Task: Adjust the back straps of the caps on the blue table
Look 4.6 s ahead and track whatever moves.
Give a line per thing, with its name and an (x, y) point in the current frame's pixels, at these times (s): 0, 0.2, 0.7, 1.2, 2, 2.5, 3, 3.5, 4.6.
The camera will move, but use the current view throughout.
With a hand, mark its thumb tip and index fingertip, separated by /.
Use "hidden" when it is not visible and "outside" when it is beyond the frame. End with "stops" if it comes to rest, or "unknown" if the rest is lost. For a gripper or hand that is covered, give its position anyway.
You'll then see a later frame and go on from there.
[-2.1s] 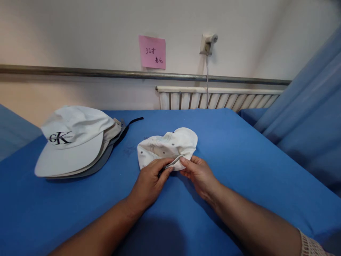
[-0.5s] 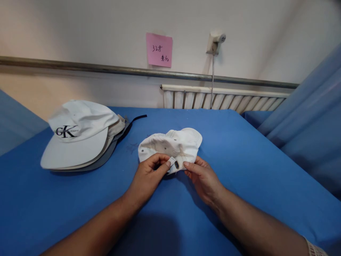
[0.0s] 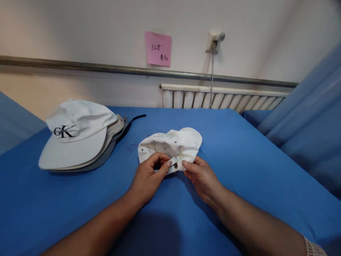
left hand: (172, 163)/(170, 163) (172, 160)/(168, 161) (168, 155)/(163, 157) (168, 162)/(165, 162) (167, 168)/(168, 161) (168, 169)/(168, 169) (166, 161)/(165, 159) (166, 169)/(170, 167) unknown
right hand: (182, 161)/(181, 156) (180, 163)/(181, 157) (179, 173)/(176, 170) (179, 178)/(169, 174) (177, 173)/(173, 167) (175, 178)/(173, 176) (174, 176)/(173, 172) (176, 178)/(173, 178) (178, 182)/(174, 186)

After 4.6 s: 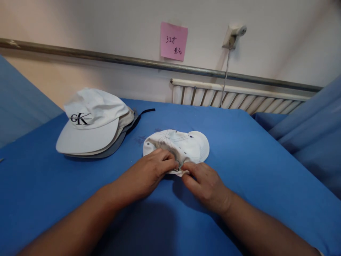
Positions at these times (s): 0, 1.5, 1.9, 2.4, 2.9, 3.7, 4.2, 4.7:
white cap with small navy logo: (176, 145) (181, 146) (182, 143) (179, 144) (180, 143) (182, 142) (183, 143) (183, 139)
right hand: (186, 178)/(181, 180) (189, 161)/(190, 159) (185, 166)/(185, 164) (190, 166)/(190, 168) (196, 164)/(198, 166) (191, 160)/(189, 154) (191, 157)/(186, 153) (195, 152)/(189, 149)

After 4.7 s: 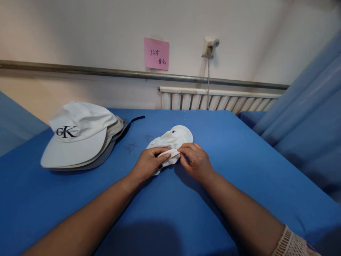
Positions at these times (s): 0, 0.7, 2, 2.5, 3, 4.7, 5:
white cap with small navy logo: (170, 144) (169, 143) (166, 142) (167, 144) (166, 147) (162, 167) (169, 164)
left hand: (174, 155)/(174, 154) (172, 155)/(173, 157) (167, 162)/(175, 158) (167, 163)/(176, 158) (183, 179)/(184, 172) (148, 149)/(161, 146) (142, 142)/(154, 138)
right hand: (182, 154)/(177, 152) (182, 156)/(180, 155) (179, 161)/(179, 160) (184, 159)/(183, 158) (186, 157)/(184, 156) (180, 152)/(173, 152) (180, 152)/(177, 152)

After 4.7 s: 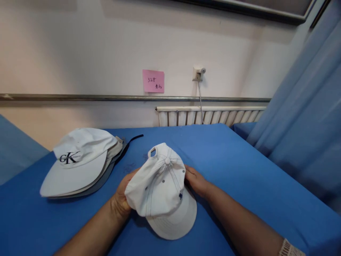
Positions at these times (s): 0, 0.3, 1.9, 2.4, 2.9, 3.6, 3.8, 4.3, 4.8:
white cap with small navy logo: (161, 188) (169, 183) (205, 133) stops
white CK logo cap: (78, 160) (78, 160) (78, 160) (78, 160) (78, 160) (78, 160) (78, 160) (69, 153) (64, 101)
left hand: (148, 169)/(161, 166) (142, 162)/(154, 158) (175, 165)/(178, 162) (176, 165)/(178, 163) (177, 166)/(179, 164) (154, 159)/(151, 154) (121, 155)/(117, 145) (98, 150)/(102, 148) (72, 116)/(78, 110)
right hand: (178, 170)/(173, 170) (179, 170)/(177, 170) (215, 134)/(215, 135) (216, 134)/(216, 135) unknown

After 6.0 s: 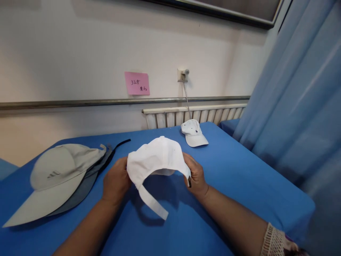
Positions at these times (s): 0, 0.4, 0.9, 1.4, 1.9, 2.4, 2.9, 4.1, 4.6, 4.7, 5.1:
white CK logo cap: (158, 159) (151, 171) (158, 173) (158, 168) (157, 169) (156, 170) (154, 172) (153, 168) stops
right hand: (178, 170)/(176, 155) (172, 175)/(168, 159) (175, 174)/(168, 169) (183, 182)/(176, 184) (189, 190)/(175, 194) (186, 193)/(178, 196) (181, 203)/(174, 198) (174, 187)/(170, 185) (174, 211)/(168, 201) (174, 204)/(169, 199) (179, 196)/(170, 196)

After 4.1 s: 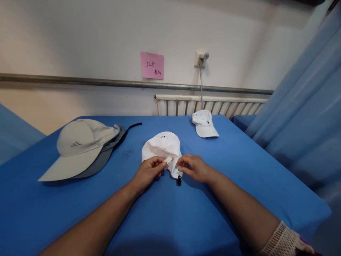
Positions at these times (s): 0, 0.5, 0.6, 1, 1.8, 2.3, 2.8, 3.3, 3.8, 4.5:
left hand: (169, 163)/(165, 168) (171, 165)/(166, 170) (171, 166)/(166, 170) (170, 167)/(167, 170) (170, 168)/(166, 171) (171, 168)/(168, 172) (172, 169)/(168, 176) stops
right hand: (181, 171)/(177, 168) (179, 191)/(174, 182) (179, 185)/(175, 181) (185, 179)/(176, 178) (182, 183)/(176, 181) (184, 181)/(176, 181) (180, 172)/(176, 170) (178, 171)/(172, 166) stops

